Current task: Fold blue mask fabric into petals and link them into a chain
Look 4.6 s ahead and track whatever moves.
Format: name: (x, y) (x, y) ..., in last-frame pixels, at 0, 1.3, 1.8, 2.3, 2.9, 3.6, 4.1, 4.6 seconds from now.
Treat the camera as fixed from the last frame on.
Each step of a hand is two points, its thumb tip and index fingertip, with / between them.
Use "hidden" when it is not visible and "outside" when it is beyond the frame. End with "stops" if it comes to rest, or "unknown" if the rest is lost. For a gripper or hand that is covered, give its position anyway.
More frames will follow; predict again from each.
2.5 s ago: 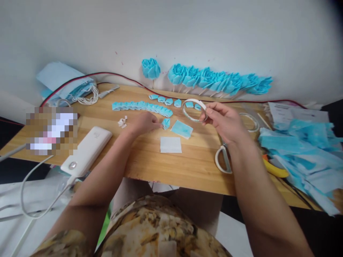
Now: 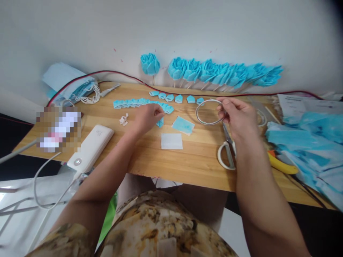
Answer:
thin white tape roll: (210, 112) (194, 108) (185, 101) (169, 90) (183, 96) (192, 104) (185, 99) (182, 96)
white-handled scissors: (228, 145) (228, 145) (243, 134) (217, 102) (198, 123) (204, 120) (199, 130) (202, 123)
left hand: (161, 115)/(161, 117) (189, 106)/(184, 116) (181, 104)/(181, 115) (166, 85)/(169, 103) (178, 103)/(179, 115) (186, 117)/(185, 119) (181, 106)/(177, 119) (176, 98)/(177, 117)
right hand: (219, 98)/(216, 100) (238, 129)/(236, 131) (232, 145)/(228, 125) (243, 109)/(196, 108) (208, 133)/(183, 129) (212, 124)/(185, 128) (207, 144)/(178, 138) (213, 134)/(188, 135)

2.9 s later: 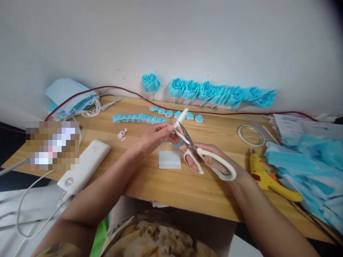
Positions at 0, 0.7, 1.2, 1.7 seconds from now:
thin white tape roll: (181, 119) (190, 126) (183, 120) (180, 119)
white-handled scissors: (196, 151) (201, 149) (197, 161) (201, 152)
left hand: (176, 126)/(177, 135) (184, 140)/(184, 140) (179, 128)/(175, 138) (174, 122)/(175, 137)
right hand: (207, 159)/(181, 151) (210, 150)/(183, 150) (205, 176)/(176, 161) (211, 161)/(186, 157)

